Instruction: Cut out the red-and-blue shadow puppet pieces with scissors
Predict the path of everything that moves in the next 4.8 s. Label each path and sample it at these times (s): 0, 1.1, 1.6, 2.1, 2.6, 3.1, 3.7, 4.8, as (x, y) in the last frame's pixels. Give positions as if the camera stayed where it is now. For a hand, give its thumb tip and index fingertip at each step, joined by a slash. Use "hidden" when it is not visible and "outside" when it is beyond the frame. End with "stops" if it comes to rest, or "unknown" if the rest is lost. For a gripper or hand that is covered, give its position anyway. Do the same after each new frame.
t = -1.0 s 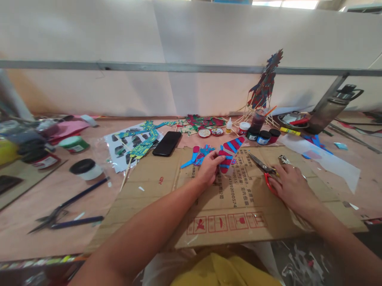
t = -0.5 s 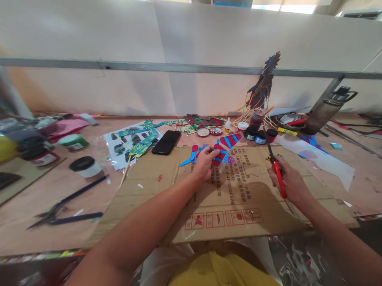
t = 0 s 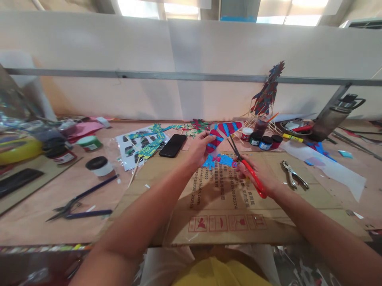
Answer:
scissors with red and yellow handles: (245, 164) (249, 154) stops
large red puppet piece with blue stripes: (222, 133) (234, 129) (234, 130) (235, 128) (234, 129) (235, 132) (235, 132) (233, 125)
left hand: (219, 138)/(213, 137) (229, 134)/(226, 131) (229, 133)/(227, 130) (236, 133)/(229, 133) (234, 140)/(229, 133) (235, 141)/(229, 136) (235, 142)/(230, 136) (232, 136)/(228, 134)
right hand: (235, 163)/(233, 163) (241, 151)/(234, 154) (240, 152)/(236, 157) (242, 152)/(236, 157) (240, 154)/(236, 156) (238, 156)/(235, 159) (238, 156)/(235, 159) (238, 157)/(235, 156)

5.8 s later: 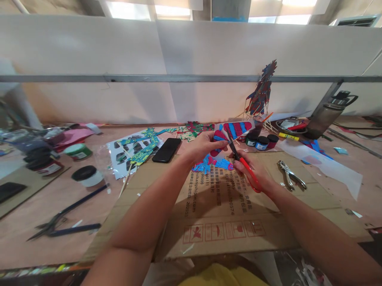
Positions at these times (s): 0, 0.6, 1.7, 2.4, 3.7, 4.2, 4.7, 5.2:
scissors with red and yellow handles: (241, 160) (242, 160) (242, 160) (242, 160) (244, 159) (244, 165) (245, 175) (249, 166)
large red puppet piece with blue stripes: (230, 132) (230, 136) (230, 142) (232, 143) (235, 144) (235, 148) (234, 163) (230, 162)
left hand: (229, 144)/(225, 146) (228, 148)/(225, 149) (229, 139)/(223, 143) (229, 138)/(224, 141) (231, 138)/(224, 142) (231, 142)/(225, 146) (232, 158)/(232, 158) (233, 150)/(228, 152)
right hand: (231, 161)/(229, 160) (232, 163)/(231, 163) (233, 162)/(236, 165) (233, 161)/(233, 163) (234, 161)/(240, 164) (232, 163)/(240, 169) (234, 171)/(239, 176) (240, 160)/(241, 168)

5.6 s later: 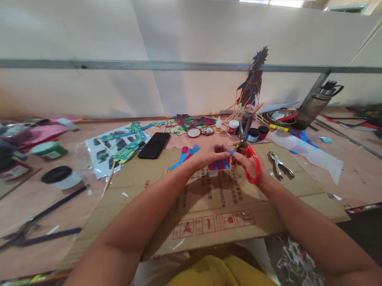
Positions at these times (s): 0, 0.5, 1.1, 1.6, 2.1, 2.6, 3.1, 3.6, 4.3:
scissors with red and yellow handles: (246, 152) (248, 150) (238, 156) (238, 158) (234, 161) (246, 153) (254, 149) (240, 156) (239, 158)
large red puppet piece with blue stripes: (221, 163) (222, 148) (209, 130) (211, 130) (212, 131) (220, 137) (230, 146) (211, 131) (213, 132)
left hand: (233, 155)/(228, 157) (224, 149)/(218, 143) (216, 132)/(211, 132) (220, 133)/(215, 133) (221, 133)/(216, 134) (223, 146)/(223, 144) (228, 144)/(222, 141) (218, 132)/(210, 130) (221, 134)/(211, 134)
right hand: (232, 153)/(233, 148) (234, 153)/(238, 149) (227, 156)/(226, 152) (227, 159)/(227, 161) (224, 162)/(229, 169) (234, 151)/(235, 152) (237, 150)/(239, 143) (229, 156)/(228, 155) (227, 157)/(230, 164)

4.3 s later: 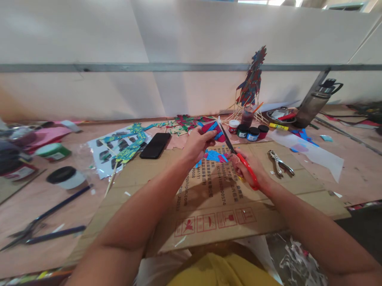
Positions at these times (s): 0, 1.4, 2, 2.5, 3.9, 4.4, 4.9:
scissors with red and yellow handles: (238, 156) (252, 190) (252, 190) (252, 190) (252, 190) (253, 189) (248, 152)
large red puppet piece with blue stripes: (213, 131) (199, 151) (200, 156) stops
small red puppet piece with blue stripes: hidden hidden hidden hidden (216, 135) (209, 129) (210, 134)
left hand: (220, 133)/(211, 133) (204, 155)/(197, 152) (191, 135)/(190, 140) (192, 136)/(191, 140) (219, 138)/(214, 139) (207, 131)/(203, 130) (210, 133)/(203, 132)
right hand: (226, 156)/(230, 162) (261, 195)/(247, 187) (220, 162)/(219, 161) (218, 165)/(219, 165) (228, 149)/(230, 155) (265, 198)/(254, 187) (239, 158)/(240, 144)

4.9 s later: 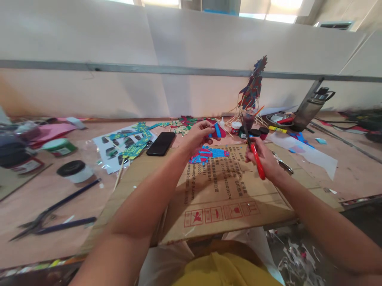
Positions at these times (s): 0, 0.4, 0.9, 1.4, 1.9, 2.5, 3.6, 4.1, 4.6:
scissors with red and yellow handles: (252, 149) (240, 149) (241, 150) (241, 151) (241, 153) (254, 167) (250, 156) (250, 156) (253, 155)
small red puppet piece with blue stripes: (217, 132) (220, 134) (222, 135) (222, 136) (224, 138) (232, 147) (234, 142) (235, 145) (233, 146)
left hand: (217, 131)/(211, 130) (220, 134)/(215, 133) (221, 136)/(216, 135) (222, 136)/(217, 135) (225, 137)/(220, 135) (233, 145)/(228, 145) (241, 149)/(237, 145) (241, 152)/(237, 145) (238, 152)/(237, 149)
right hand: (243, 155)/(244, 143) (231, 152)/(228, 150) (232, 154)/(228, 150) (232, 153)/(228, 154) (231, 154)/(234, 162) (245, 163)/(247, 174) (240, 153)/(241, 161) (242, 155)/(245, 163) (242, 155)/(240, 158)

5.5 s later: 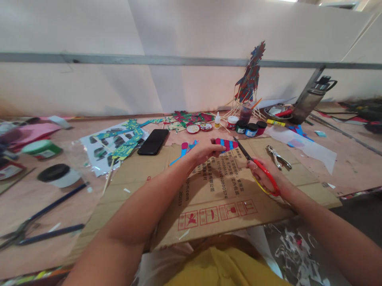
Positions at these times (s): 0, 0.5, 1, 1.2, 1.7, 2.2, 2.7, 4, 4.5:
scissors with red and yellow handles: (255, 167) (239, 198) (233, 196) (233, 196) (233, 196) (233, 196) (233, 196) (233, 196) (238, 197)
small red puppet piece with blue stripes: (226, 145) (204, 142) (207, 146) stops
left hand: (229, 149)/(220, 149) (206, 147)/(200, 144) (209, 146)/(209, 144) (209, 146)/(208, 146) (206, 142)/(208, 145) (207, 144)/(208, 146) (207, 145)/(208, 145) (206, 145)/(208, 145) (204, 139)/(208, 142)
right hand: (244, 163)/(252, 171) (252, 200)/(238, 194) (232, 151)/(226, 149) (229, 159)/(226, 155) (207, 189)/(204, 178) (217, 162)/(213, 162) (210, 181)/(207, 173) outside/(148, 272) (250, 193)/(238, 181)

